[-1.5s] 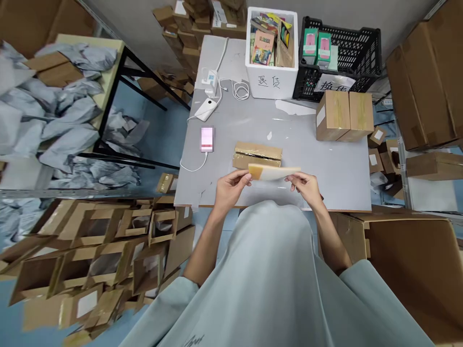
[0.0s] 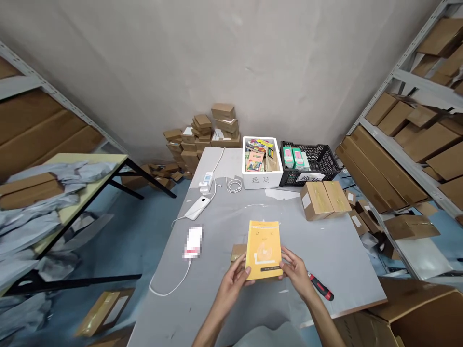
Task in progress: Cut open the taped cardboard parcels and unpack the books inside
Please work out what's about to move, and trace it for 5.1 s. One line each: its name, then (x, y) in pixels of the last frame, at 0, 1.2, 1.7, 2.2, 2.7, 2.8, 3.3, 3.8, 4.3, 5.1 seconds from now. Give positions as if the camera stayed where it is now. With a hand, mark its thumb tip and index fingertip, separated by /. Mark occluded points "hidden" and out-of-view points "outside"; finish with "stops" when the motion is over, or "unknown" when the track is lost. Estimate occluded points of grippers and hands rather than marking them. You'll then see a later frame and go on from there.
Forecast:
yellow book: (264, 250) (275, 159) stops
slit-open cardboard box: (239, 254) (256, 260) (247, 293) outside hidden hidden hidden hidden hidden hidden
left hand: (249, 265)/(248, 251) (232, 268)/(232, 271) (211, 340)/(213, 331) outside unknown
right hand: (279, 261)/(276, 245) (281, 269)/(276, 268) (274, 296)/(271, 285) outside unknown

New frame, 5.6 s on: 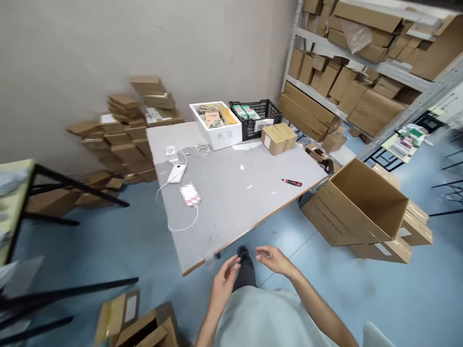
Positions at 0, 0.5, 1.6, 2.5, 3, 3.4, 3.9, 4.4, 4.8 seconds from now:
taped cardboard parcel with white label: (286, 136) (286, 136) (282, 132) (285, 161) (255, 189) (258, 187) (256, 185) stops
left hand: (238, 262)/(238, 257) (245, 187)/(245, 190) (285, 147)/(282, 152) (260, 165)/(255, 164) (233, 195)/(228, 189) (243, 206)/(239, 200) (250, 201)/(242, 199) (246, 196)/(242, 197) (249, 197)/(244, 200)
right hand: (251, 258)/(251, 251) (277, 196)/(277, 197) (280, 140)/(287, 136) (290, 168)/(295, 162) (275, 195)/(264, 184) (276, 187)/(278, 179) (273, 180)/(271, 181) (268, 175)/(268, 179) (276, 181)/(272, 183)

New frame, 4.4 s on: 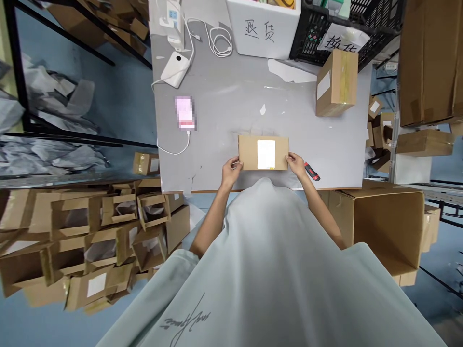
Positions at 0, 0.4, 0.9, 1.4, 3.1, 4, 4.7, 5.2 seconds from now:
right hand: (284, 154)/(283, 154) (288, 165)/(285, 162) (286, 159)/(284, 158) (286, 158)/(285, 160) (288, 165)/(285, 162) (291, 158)/(287, 155) (285, 162)/(285, 159) (287, 168)/(287, 160)

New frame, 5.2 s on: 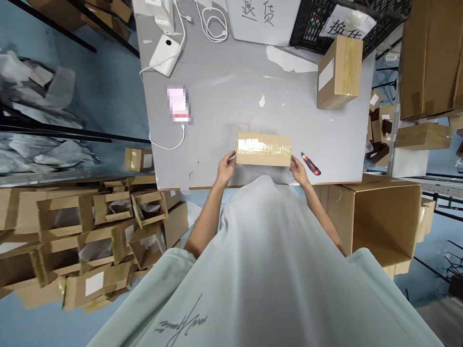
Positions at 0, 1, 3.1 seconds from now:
taped cardboard parcel with white label: (264, 149) (260, 144) (266, 158)

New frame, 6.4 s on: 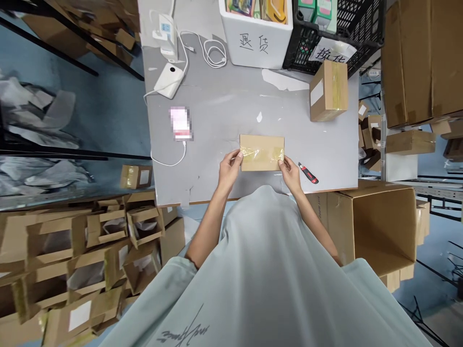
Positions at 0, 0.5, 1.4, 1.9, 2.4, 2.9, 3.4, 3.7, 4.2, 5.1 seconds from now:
taped cardboard parcel with white label: (261, 153) (256, 156) (256, 156) (256, 156) (256, 156) (256, 161) (239, 160) (232, 160) (267, 174) (264, 173)
taped cardboard parcel with white label: (328, 92) (328, 92) (332, 90) (335, 104) (336, 81) stops
red and black utility knife: (308, 173) (308, 173) (308, 173) (308, 173) (308, 173) (304, 169) (286, 168) (269, 168) (295, 178) (248, 177)
left hand: (242, 153)/(242, 151) (236, 156)/(233, 151) (316, 118)/(310, 111) (321, 102)/(319, 94) (306, 132)/(302, 125) (244, 149)/(229, 145) (211, 149)/(208, 145) (197, 154)/(202, 154) (242, 169)/(246, 168) (246, 186)/(245, 167)
right hand: (279, 159)/(276, 154) (280, 167)/(281, 162) (332, 108)/(335, 106) (321, 114)/(317, 119) unknown

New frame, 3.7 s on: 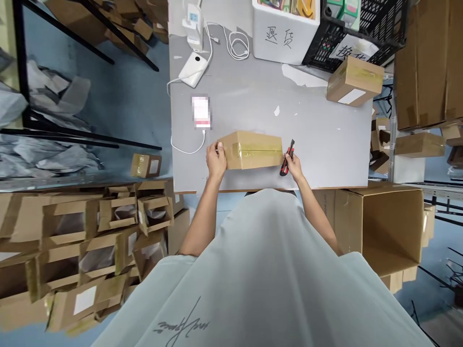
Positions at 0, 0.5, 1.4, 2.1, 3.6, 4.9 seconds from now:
taped cardboard parcel with white label: (250, 150) (282, 167) (282, 164) (281, 164) (283, 167) (268, 169)
red and black utility knife: (287, 159) (312, 170) (269, 166) (266, 168) (298, 170) (306, 174)
left hand: (220, 142)/(222, 142) (258, 160)/(261, 160) (265, 175)/(263, 157) (264, 175)/(262, 157) (266, 175)/(264, 158) (249, 174)/(241, 160)
right hand: (285, 152)/(284, 156) (312, 167)/(309, 167) (269, 169)/(276, 166) (270, 170)/(271, 167) (297, 171)/(302, 169) (300, 168)/(304, 175)

